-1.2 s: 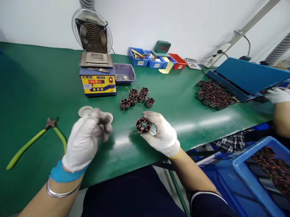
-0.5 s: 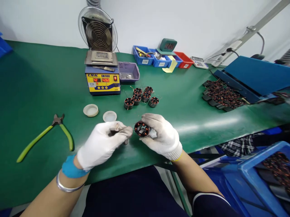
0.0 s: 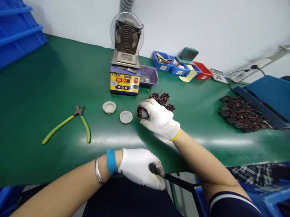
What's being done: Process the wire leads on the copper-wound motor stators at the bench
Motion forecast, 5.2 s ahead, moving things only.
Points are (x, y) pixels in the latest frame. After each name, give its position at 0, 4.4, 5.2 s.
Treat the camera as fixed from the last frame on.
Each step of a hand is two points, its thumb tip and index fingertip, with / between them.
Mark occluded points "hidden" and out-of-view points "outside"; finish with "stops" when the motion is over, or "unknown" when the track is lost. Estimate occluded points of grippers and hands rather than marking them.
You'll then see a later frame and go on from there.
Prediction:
copper-wound motor stator: (170, 108) (168, 114) (150, 126)
left hand: (162, 185)/(153, 181) (153, 179)/(158, 173) (143, 113)/(148, 118)
right hand: (145, 119)/(138, 105) (165, 115)/(165, 106) (165, 127)/(163, 130)

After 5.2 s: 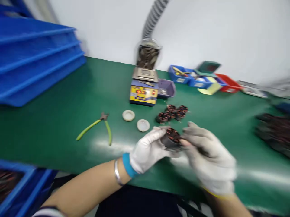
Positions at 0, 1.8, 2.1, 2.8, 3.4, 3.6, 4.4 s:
copper-wound motor stator: (171, 138) (167, 131) (168, 134) (180, 134) (172, 136) (176, 133) (157, 126)
left hand: (164, 124)/(169, 130) (166, 139)/(163, 123) (176, 142)/(164, 139) unknown
right hand: (186, 141)/(185, 143) (166, 135)/(164, 120) (171, 140)/(171, 119) (171, 138)/(169, 121) (175, 139)/(168, 123) (179, 136)/(173, 120) (159, 132)/(154, 118)

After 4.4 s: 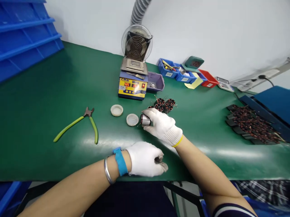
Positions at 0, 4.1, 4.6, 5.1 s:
copper-wound motor stator: (168, 107) hidden hidden (139, 129)

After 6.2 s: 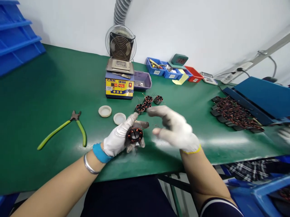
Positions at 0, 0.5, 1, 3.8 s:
copper-wound motor stator: (135, 134) (144, 132) (150, 126) (130, 41)
left hand: (137, 112)/(147, 128) (133, 120)/(138, 110) (140, 123)/(137, 131) (151, 141)/(149, 139)
right hand: (153, 128)/(150, 115) (145, 137)/(140, 124) (150, 133)/(150, 118) (123, 40)/(127, 44)

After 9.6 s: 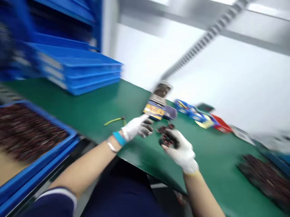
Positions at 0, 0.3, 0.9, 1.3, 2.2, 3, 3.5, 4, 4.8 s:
copper-wound motor stator: (169, 139) (176, 133) (169, 136) (170, 136) (159, 133) (167, 128) (168, 136) (171, 133) (156, 126)
right hand: (164, 146)/(166, 134) (169, 136)/(174, 125) (166, 140)/(171, 126) (170, 141)/(170, 128) (160, 138)/(157, 127) (164, 133)/(166, 123) (170, 134)/(166, 130) (174, 133)/(172, 128) (156, 128)/(159, 121)

